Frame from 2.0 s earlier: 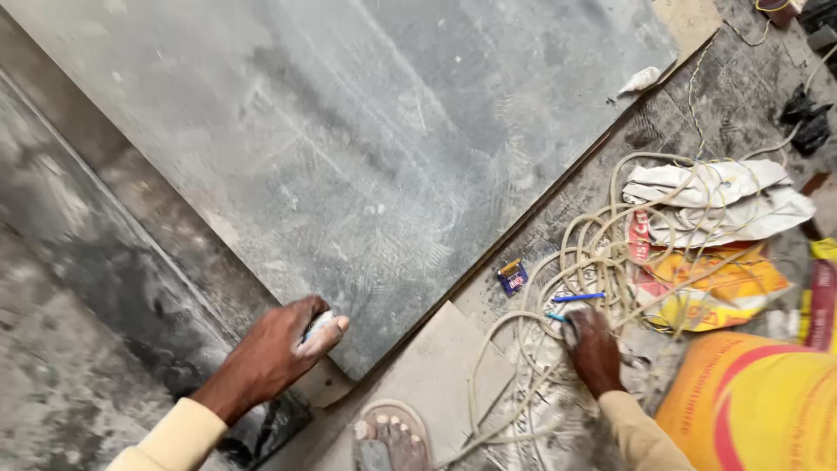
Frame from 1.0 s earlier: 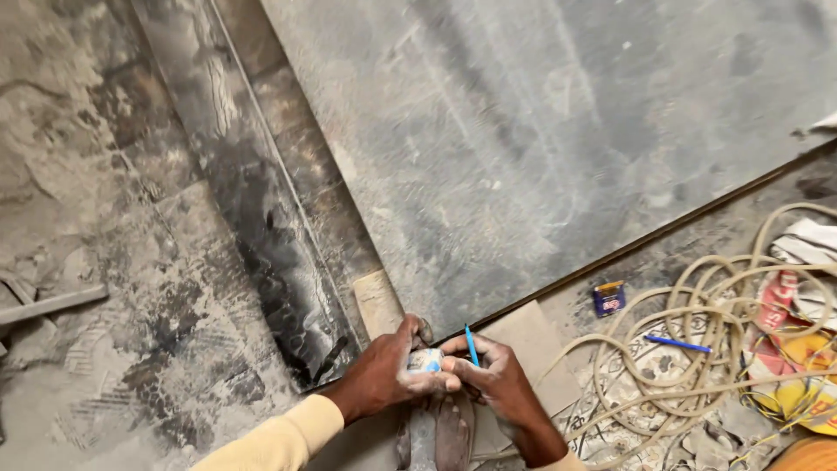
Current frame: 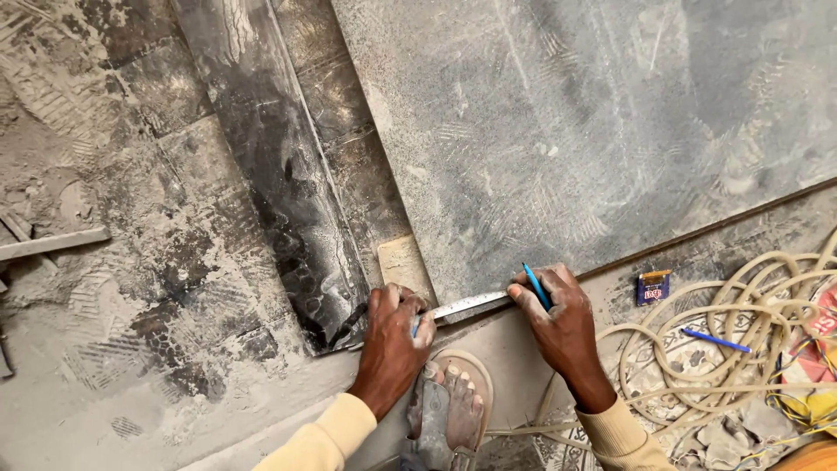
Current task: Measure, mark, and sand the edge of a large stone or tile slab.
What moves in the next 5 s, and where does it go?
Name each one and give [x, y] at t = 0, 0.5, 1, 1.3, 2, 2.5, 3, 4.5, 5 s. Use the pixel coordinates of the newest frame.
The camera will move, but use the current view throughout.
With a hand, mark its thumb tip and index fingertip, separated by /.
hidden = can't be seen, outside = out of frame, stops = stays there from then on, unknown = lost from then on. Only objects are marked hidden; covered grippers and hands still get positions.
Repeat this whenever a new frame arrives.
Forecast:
light blue pen: [536, 287] [532, 293] [535, 292] [532, 289] [595, 323] [565, 311] [553, 315] hidden hidden
left hand: [428, 319]/[418, 304] [433, 320]/[420, 298] [435, 319]/[424, 303] [433, 320]/[425, 309] [435, 322]/[424, 313] [433, 320]/[424, 314] [432, 323]/[422, 315] outside outside
right hand: [513, 288]/[521, 280] [508, 289]/[517, 278] [508, 287]/[515, 277] [508, 290]/[514, 283] [608, 319]/[571, 294] [549, 302]/[541, 288] [536, 308]/[530, 291] unknown

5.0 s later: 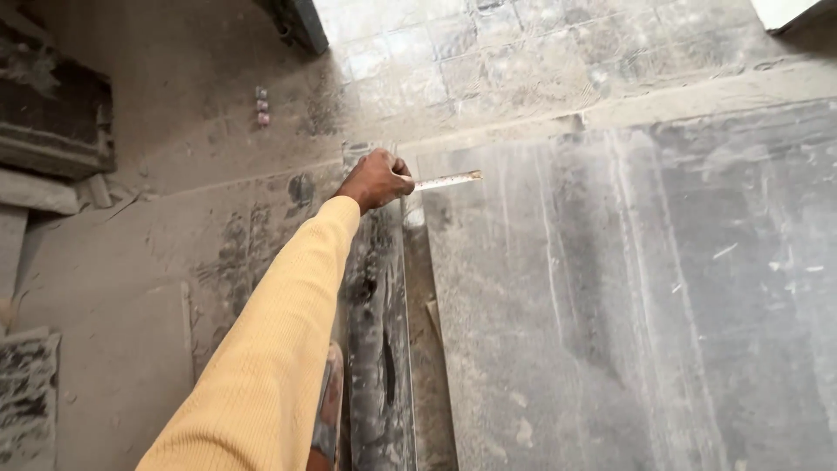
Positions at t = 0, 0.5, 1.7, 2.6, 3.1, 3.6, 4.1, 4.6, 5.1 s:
light blue pen: hidden hidden [493, 160] [540, 369] outside outside [576, 364] [562, 348] [573, 359]
small tape measure: [400, 181] [400, 167] [400, 164] [306, 199] outside outside hidden hidden hidden
left hand: [409, 187]/[407, 188] [405, 178]/[405, 178] [410, 175]/[404, 177] [315, 206]/[300, 215] outside outside [424, 438]/[422, 362] [408, 183]/[394, 134] [415, 222]/[380, 187]

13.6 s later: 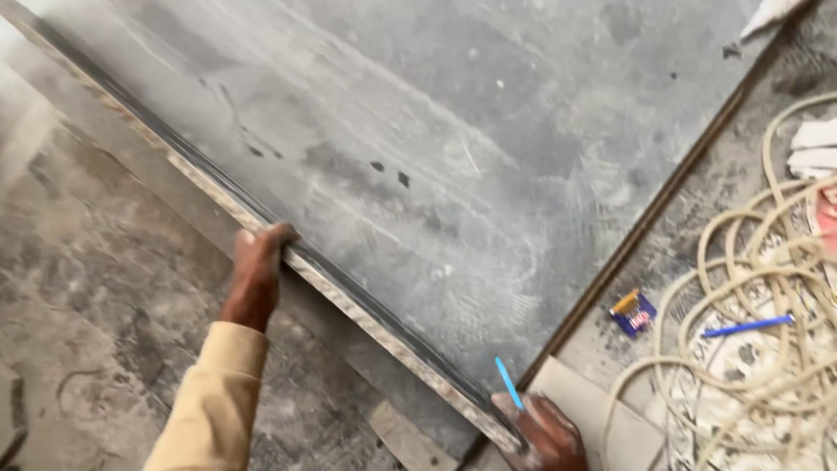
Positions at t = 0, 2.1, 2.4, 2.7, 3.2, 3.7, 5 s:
light blue pen: hidden hidden hidden [521, 355] [465, 401] [496, 408] [226, 87]
long black stone strip: [268, 238] [264, 232] [255, 232] [278, 234] [222, 241] [223, 215] [144, 142]
left hand: [285, 228]/[284, 237] [290, 224]/[291, 230] [286, 233]/[263, 226] [290, 250]/[238, 239] [264, 269]/[273, 256] [205, 160]/[202, 172] [169, 141]/[163, 155]

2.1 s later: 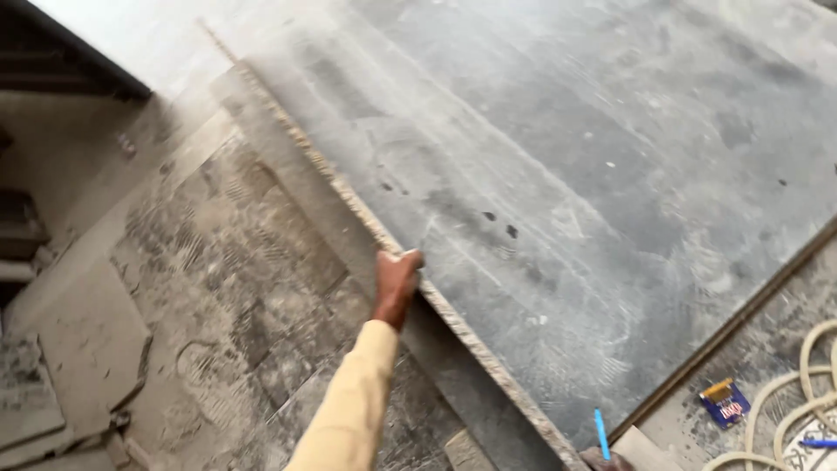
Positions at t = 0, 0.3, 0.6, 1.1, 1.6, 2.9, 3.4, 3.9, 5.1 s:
light blue pen: hidden hidden [599, 429] [548, 455] outside [396, 136] [299, 86] [257, 62] [254, 68]
long black stone strip: [396, 255] [388, 253] [396, 258] [355, 253] [363, 232] [312, 162] [301, 154] [296, 142] [296, 141]
left hand: [419, 253]/[416, 258] [417, 260]/[393, 250] [413, 275]/[367, 255] [391, 286]/[385, 276] [362, 187]/[347, 194] [333, 165]/[321, 174] [331, 169]/[313, 180] [335, 170]/[318, 183] [336, 172]/[320, 183]

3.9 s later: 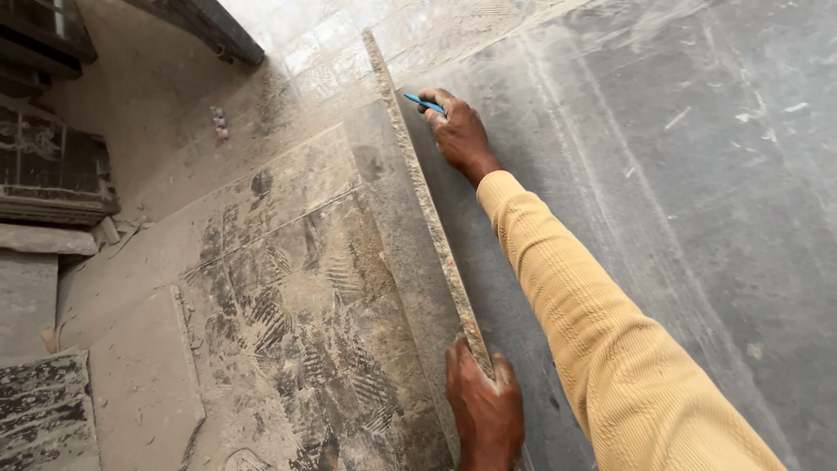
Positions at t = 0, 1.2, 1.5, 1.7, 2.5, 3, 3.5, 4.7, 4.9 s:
light blue pen: [424, 103] [413, 99] [413, 107] [416, 109] [420, 118] [420, 123] [421, 125] [426, 135] [425, 135]
left hand: [496, 355]/[457, 339] [497, 359]/[461, 344] [496, 358]/[460, 342] [495, 357]/[458, 341] [493, 351]/[455, 334] [492, 348]/[454, 332] [492, 345]/[454, 328] [487, 338]/[450, 319] [488, 337]/[449, 318]
right hand: [429, 109]/[420, 96] [420, 106]/[407, 93] [420, 113]/[409, 97] [421, 114]/[411, 99] [423, 125]/[412, 110] [422, 130]/[411, 113] [423, 133]/[413, 115] [428, 144]/[417, 126] [428, 145]/[417, 127]

